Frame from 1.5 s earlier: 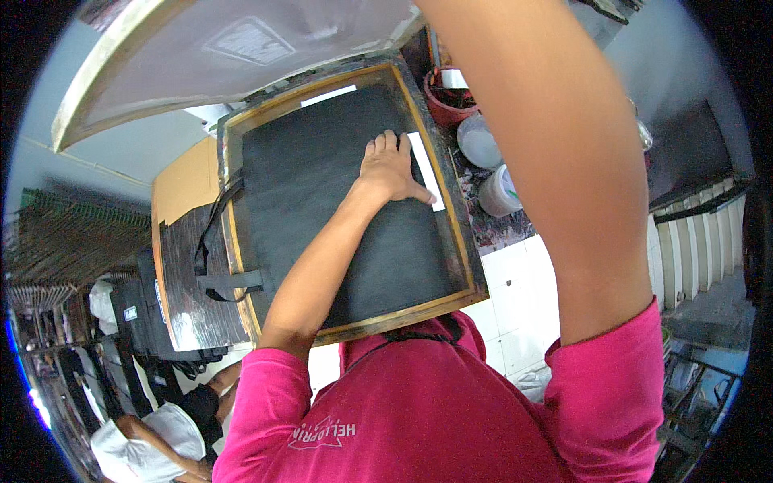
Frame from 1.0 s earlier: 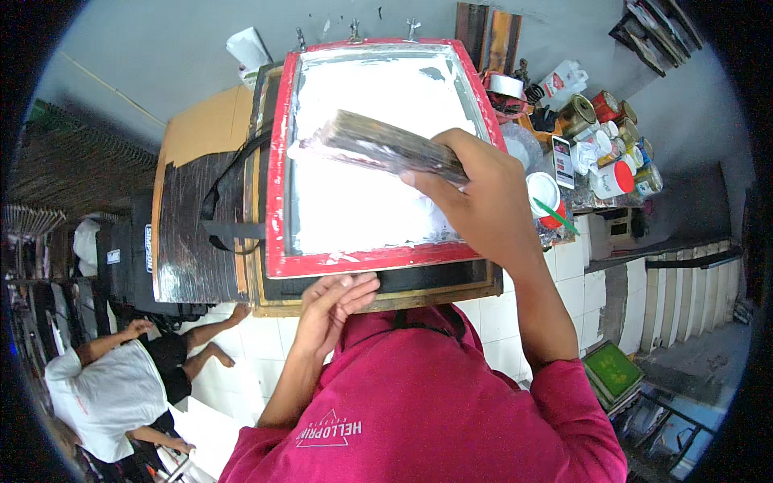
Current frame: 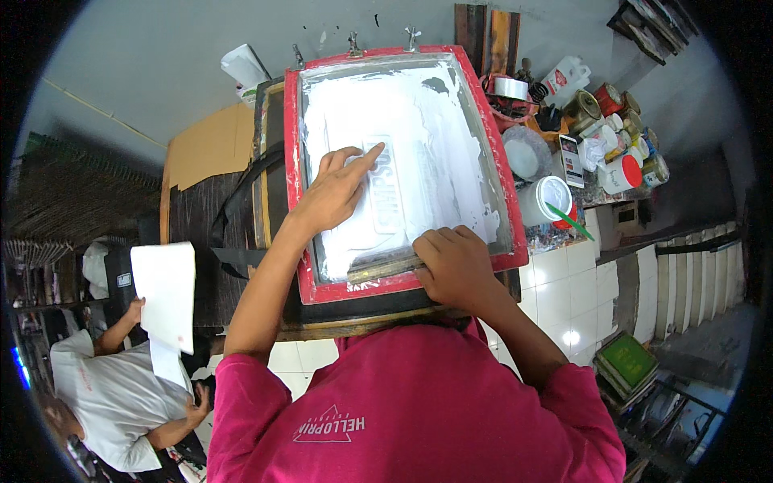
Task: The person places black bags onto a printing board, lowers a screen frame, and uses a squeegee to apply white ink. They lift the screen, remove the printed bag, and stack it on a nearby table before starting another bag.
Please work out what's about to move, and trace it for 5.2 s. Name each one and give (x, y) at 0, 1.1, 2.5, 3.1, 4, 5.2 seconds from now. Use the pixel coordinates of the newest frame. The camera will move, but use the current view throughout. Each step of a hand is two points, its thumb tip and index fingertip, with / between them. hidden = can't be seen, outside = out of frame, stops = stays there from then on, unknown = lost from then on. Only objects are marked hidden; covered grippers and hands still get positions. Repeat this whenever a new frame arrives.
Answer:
wooden squeegee: (399, 266) (396, 267) hidden (396, 268) (397, 267) (378, 69)
left hand: (359, 183)/(380, 147) (364, 185)/(381, 153) (364, 210)/(387, 179) (364, 210)/(385, 179) (376, 218)/(400, 189) (271, 311)/(274, 310)

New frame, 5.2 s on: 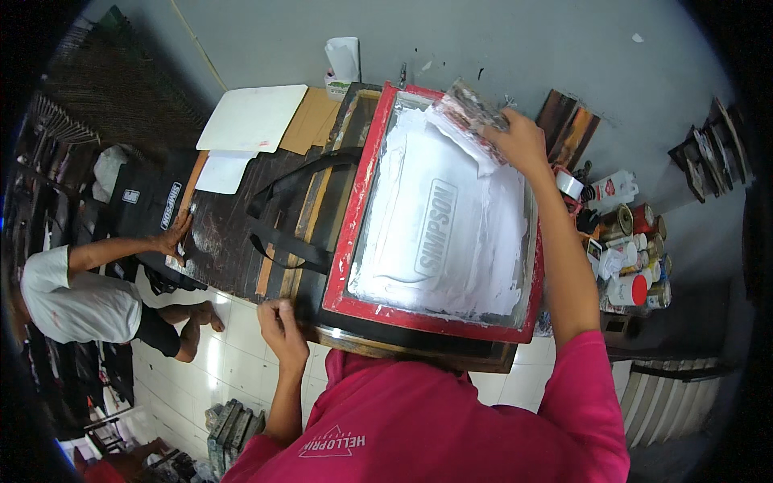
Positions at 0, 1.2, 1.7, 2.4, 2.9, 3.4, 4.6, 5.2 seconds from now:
wooden squeegee: (471, 123) (382, 265) (427, 262) (463, 134) (484, 153) (483, 253) (431, 262) (439, 263)
left hand: (282, 300)/(284, 299) (288, 299)/(271, 284) (281, 301)/(267, 286) (286, 301)/(271, 284) (290, 288)/(270, 267) (287, 292)/(271, 266) (284, 289)/(268, 267) (280, 288)/(262, 267)
right hand: (481, 128)/(498, 118) (399, 253)/(394, 235) (447, 249)/(440, 229) (477, 144)/(482, 127) (492, 156)/(505, 143) (486, 274)/(505, 279) (454, 281)/(461, 266) (458, 273)/(452, 259)

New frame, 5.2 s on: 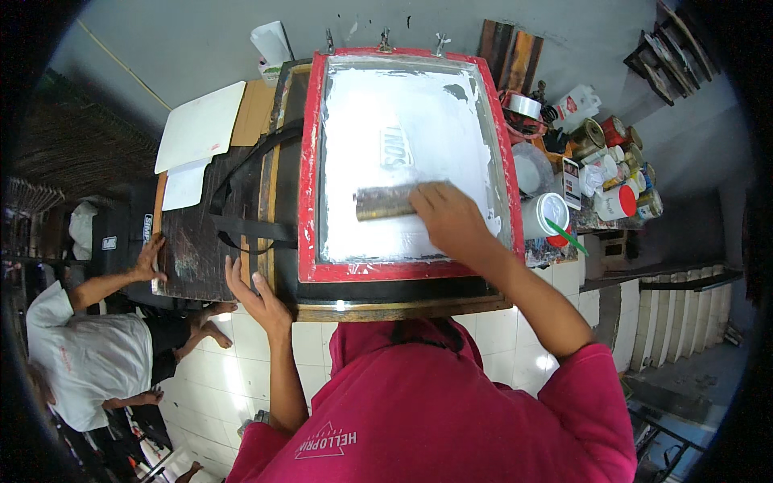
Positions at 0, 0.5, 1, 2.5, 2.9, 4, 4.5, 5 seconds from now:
wooden squeegee: (402, 202) (400, 91) (396, 251) stops
white ink jar: (545, 216) (545, 216) (545, 216) (533, 214) (576, 217) (493, 159) (270, 176) (313, 165)
green plastic spatula: (565, 235) (565, 235) (565, 235) (607, 217) (656, 220) (586, 189) (476, 135) (462, 167)
left hand: (255, 273)/(235, 258) (253, 273)/(239, 259) (273, 272)/(268, 275) (547, 233)/(523, 201) (570, 238)/(587, 191) (509, 194)/(478, 127) (329, 203)/(227, 174) (350, 201)/(273, 155)
right hand: (428, 212)/(418, 198) (413, 90)/(419, 81) (421, 274)/(413, 247) (589, 224)/(585, 217) (636, 225)/(633, 218) (609, 201)/(599, 193) (470, 146)/(469, 131) (467, 185)/(461, 176)

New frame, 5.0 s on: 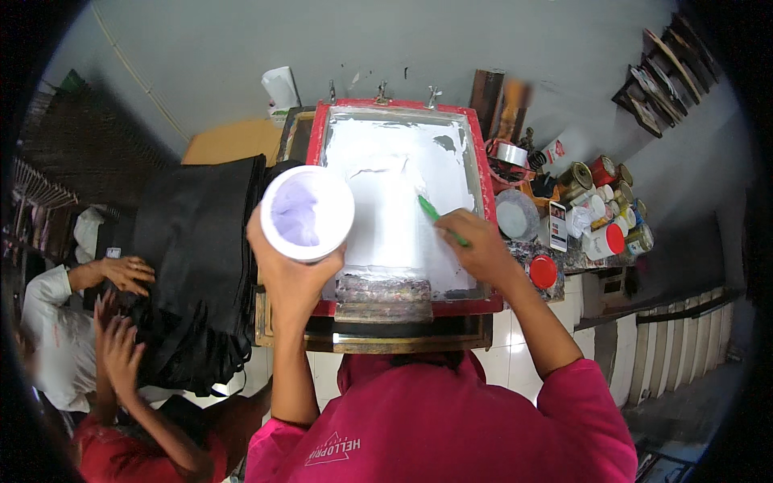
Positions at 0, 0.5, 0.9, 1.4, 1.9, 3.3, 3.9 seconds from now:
wooden squeegee: (383, 296) (383, 296) (383, 296) (389, 296) (381, 296) (374, 158) (371, 225)
white ink jar: (307, 214) (500, 220) (554, 270) (512, 254) stops
green plastic spatula: (438, 217) (561, 210) (588, 256) (546, 256) stops
left hand: (337, 246)/(274, 203) (502, 259)/(486, 193) (551, 294)/(541, 251) (404, 322)/(400, 289) (351, 328)/(353, 303) (356, 161)/(354, 148) (352, 231)/(348, 212)
right hand: (445, 233)/(440, 224) (572, 220)/(570, 194) (520, 298)/(551, 263) (499, 276)/(525, 256) (415, 325)/(404, 290) (397, 168)/(404, 155) (396, 231)/(402, 221)

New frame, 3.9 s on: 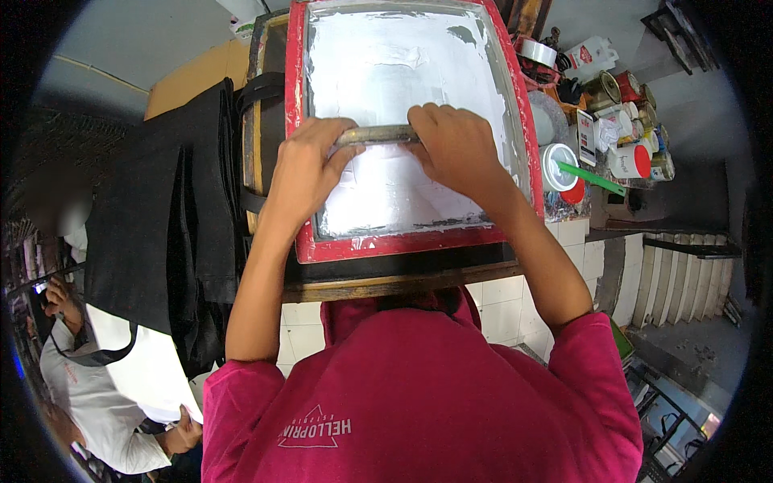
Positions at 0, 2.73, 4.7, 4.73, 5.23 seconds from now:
red screen printing frame: (405, 118) hidden outside outside outside
black tote bag: hidden (396, 263) (410, 237) (408, 239) (392, 259)
left hand: (359, 148)/(350, 125) (396, 291)/(367, 285) (385, 274)/(357, 269) (380, 275)/(353, 270) (375, 286)/(335, 293)

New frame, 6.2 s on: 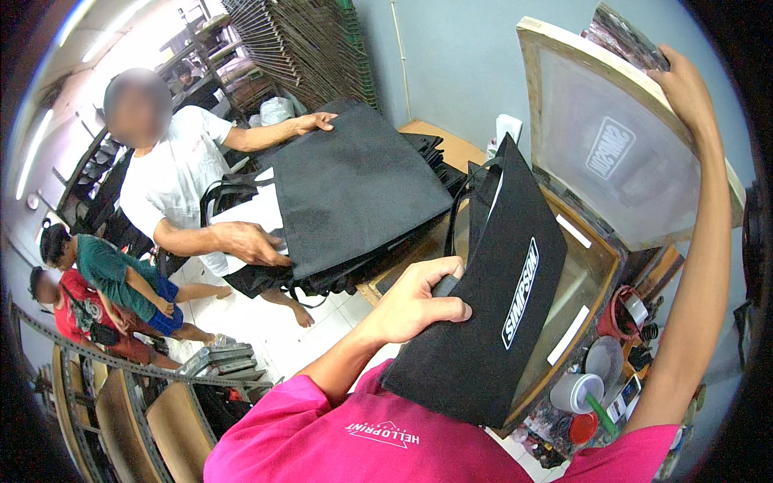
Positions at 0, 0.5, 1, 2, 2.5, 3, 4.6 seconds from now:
red screen printing frame: (616, 145) (625, 150) (632, 154) hidden hidden (623, 154) (604, 169)
wooden squeegee: (626, 37) (641, 57) hidden hidden hidden hidden hidden
black tote bag: (493, 296) (320, 171) (310, 173) (282, 176) (282, 176) (282, 176) hidden
black tote bag: hidden hidden hidden hidden hidden (351, 169) (464, 290)
left hand: (466, 313)/(453, 300) (198, 119)/(210, 101) (321, 214)/(308, 172) (402, 224)/(417, 202) (400, 204)/(410, 182) (410, 213)/(424, 183) (431, 194)/(406, 197)

